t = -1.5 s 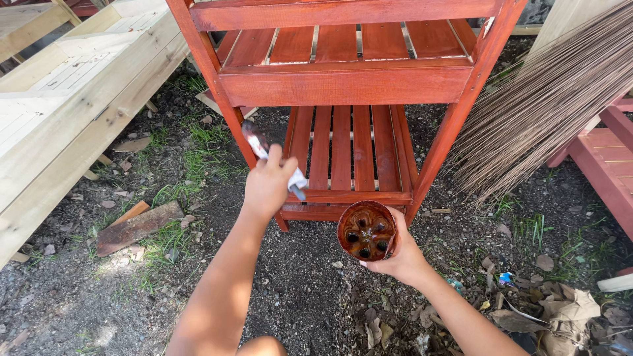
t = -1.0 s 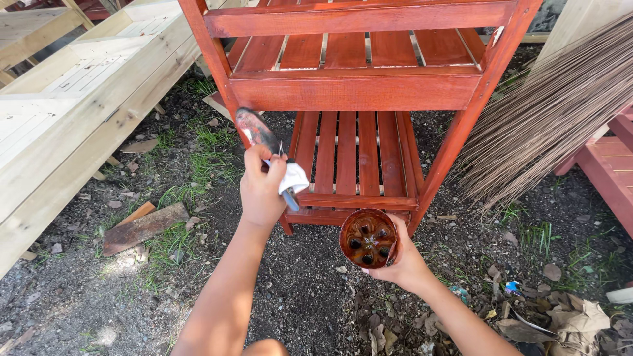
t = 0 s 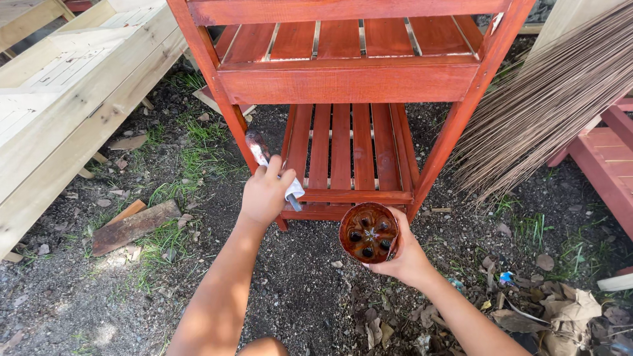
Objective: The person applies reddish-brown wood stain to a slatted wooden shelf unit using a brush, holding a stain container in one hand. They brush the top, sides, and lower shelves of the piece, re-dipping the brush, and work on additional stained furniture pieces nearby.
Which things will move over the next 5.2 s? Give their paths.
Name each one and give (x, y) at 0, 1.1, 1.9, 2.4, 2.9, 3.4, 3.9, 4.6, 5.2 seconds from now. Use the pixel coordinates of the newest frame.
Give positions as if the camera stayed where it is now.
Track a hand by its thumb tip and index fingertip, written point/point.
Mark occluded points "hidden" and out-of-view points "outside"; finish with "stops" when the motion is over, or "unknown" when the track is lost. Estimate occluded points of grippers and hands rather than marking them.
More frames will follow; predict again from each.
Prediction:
paintbrush wrapped in white cloth: (274, 172) (289, 203) (276, 176) (265, 143) (264, 132) (442, 149) (236, 135) (478, 144) (296, 206)
cut plastic bottle stain cup: (368, 233) (377, 239) (380, 233) (391, 225) (406, 228) (495, 217) (469, 227) (493, 224) (428, 223)
left hand: (283, 186)/(288, 177) (296, 215)/(300, 205) (283, 188)/(287, 176) (281, 158)/(276, 134) (282, 138)/(278, 121) (440, 166)/(449, 139) (264, 150)/(254, 131) (474, 172)/(489, 149) (303, 228)/(305, 202)
right hand: (365, 266)/(380, 210) (376, 273)/(389, 214) (374, 263)/(392, 211) (382, 255)/(403, 203) (395, 258)/(417, 205) (472, 244)/(518, 196) (452, 256)/(486, 206) (470, 248)/(512, 206) (413, 251)/(443, 203)

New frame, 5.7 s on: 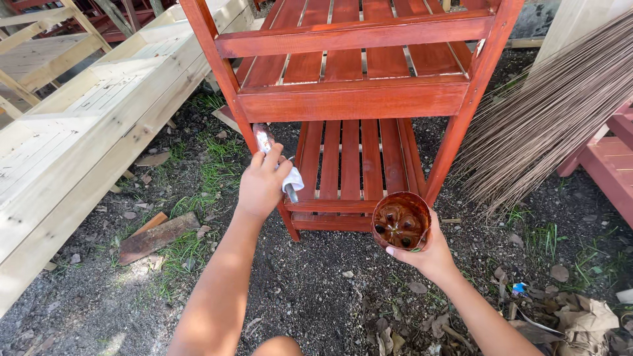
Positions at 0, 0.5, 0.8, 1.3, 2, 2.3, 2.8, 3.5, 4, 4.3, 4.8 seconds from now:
paintbrush wrapped in white cloth: (276, 162) (295, 214) (297, 204) (299, 207) (312, 198) (400, 265) (417, 309) (424, 319) (387, 270) (351, 244) (339, 242)
cut plastic bottle stain cup: (401, 222) (411, 227) (410, 228) (405, 234) (388, 227) (422, 231) (419, 244) (423, 242) (394, 217) (359, 202) (373, 211)
left hand: (282, 178)/(287, 167) (296, 231)/(308, 216) (305, 215)/(306, 203) (298, 206)/(296, 192) (326, 217)/(322, 189) (406, 278)/(405, 256) (417, 305)/(419, 296) (417, 313)/(425, 307) (384, 279)/(391, 258) (357, 243)/(359, 233) (346, 263)/(341, 232)
right hand: (389, 250)/(413, 203) (399, 255)/(424, 210) (398, 256)/(422, 209) (394, 263)/(414, 214) (378, 259)/(400, 195) (389, 272)/(419, 201) (413, 285)/(426, 225) (425, 284)/(430, 227) (396, 259)/(392, 199) (355, 243)/(367, 176) (353, 244)/(379, 200)

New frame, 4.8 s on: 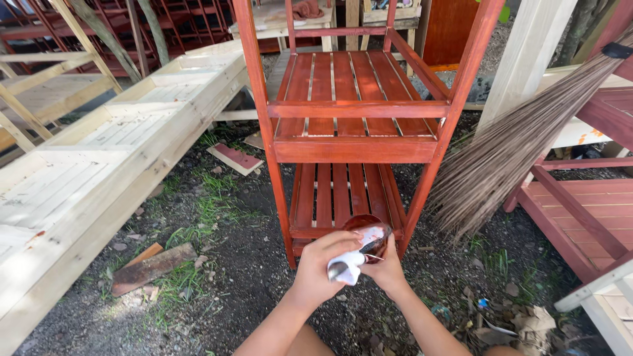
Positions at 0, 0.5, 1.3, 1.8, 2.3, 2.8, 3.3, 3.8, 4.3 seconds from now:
paintbrush wrapped in white cloth: (355, 254) (297, 165) (297, 141) (303, 132) (301, 130) (303, 134) (308, 145) (308, 96) (286, 48)
cut plastic bottle stain cup: (368, 237) (360, 238) (372, 225) (384, 220) (387, 219) (382, 220) (380, 217) (376, 195) (383, 193)
left hand: (360, 270)/(357, 247) (297, 176)/(302, 166) (311, 148)/(312, 140) (313, 130)/(313, 124) (315, 136)/(314, 128) (313, 134)/(313, 126) (314, 153)/(318, 142) (306, 107)/(316, 91) (296, 57)/(305, 50)
right hand: (353, 265)/(372, 229) (349, 262)/(369, 223) (361, 246)/(382, 207) (375, 238)/(395, 201) (376, 239)/(398, 200) (372, 239)/(393, 202) (370, 240)/(389, 201) (366, 221)/(390, 178) (373, 218)/(396, 176)

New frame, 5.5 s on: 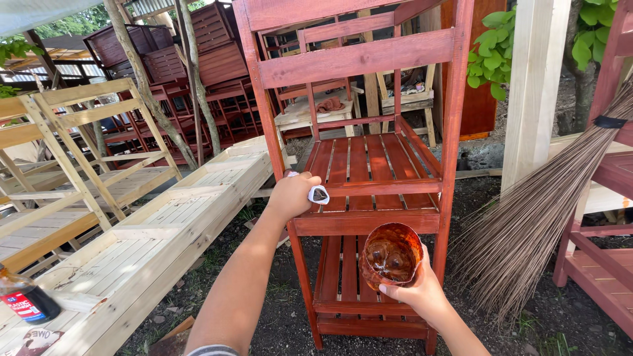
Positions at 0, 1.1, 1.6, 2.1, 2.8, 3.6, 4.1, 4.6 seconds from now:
paintbrush wrapped in white cloth: (309, 190) (313, 166) (434, 152) (445, 209) (322, 220) (400, 221) (328, 219) (417, 261)
cut plastic bottle stain cup: (392, 256) (416, 265) (452, 270) (484, 278) (495, 294) (509, 294) (485, 286) (520, 298)
left hand: (314, 191)/(315, 187) (312, 171)/(307, 168) (428, 163)/(422, 160) (453, 219)/(450, 199) (322, 213)/(319, 211) (408, 223)/(409, 213) (330, 217)/(330, 207) (426, 266)/(432, 257)
right hand: (380, 285)/(404, 239) (405, 291)/(429, 244) (439, 298)/(466, 253) (469, 307)/(497, 262) (479, 321)/(512, 277) (492, 319)/(529, 279) (469, 310)/(505, 270) (503, 319)/(544, 288)

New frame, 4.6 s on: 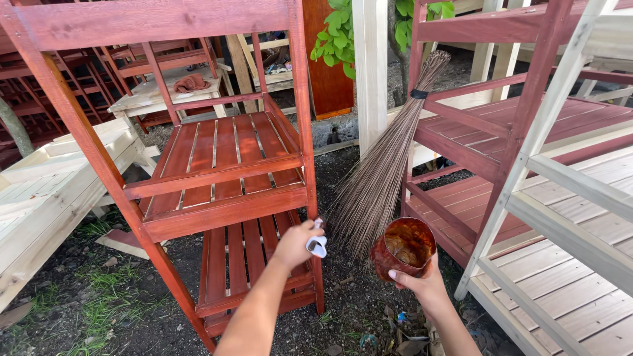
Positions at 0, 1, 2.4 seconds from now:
paintbrush wrapped in white cloth: (316, 239) (314, 184) (326, 18)
cut plastic bottle stain cup: (403, 250) (382, 206) (423, 71)
left hand: (325, 243)/(329, 232) (322, 184)/(322, 182) (330, 46)/(338, 0)
right hand: (393, 273)/(417, 237) (370, 234)/(394, 186) (414, 94)/(435, 63)

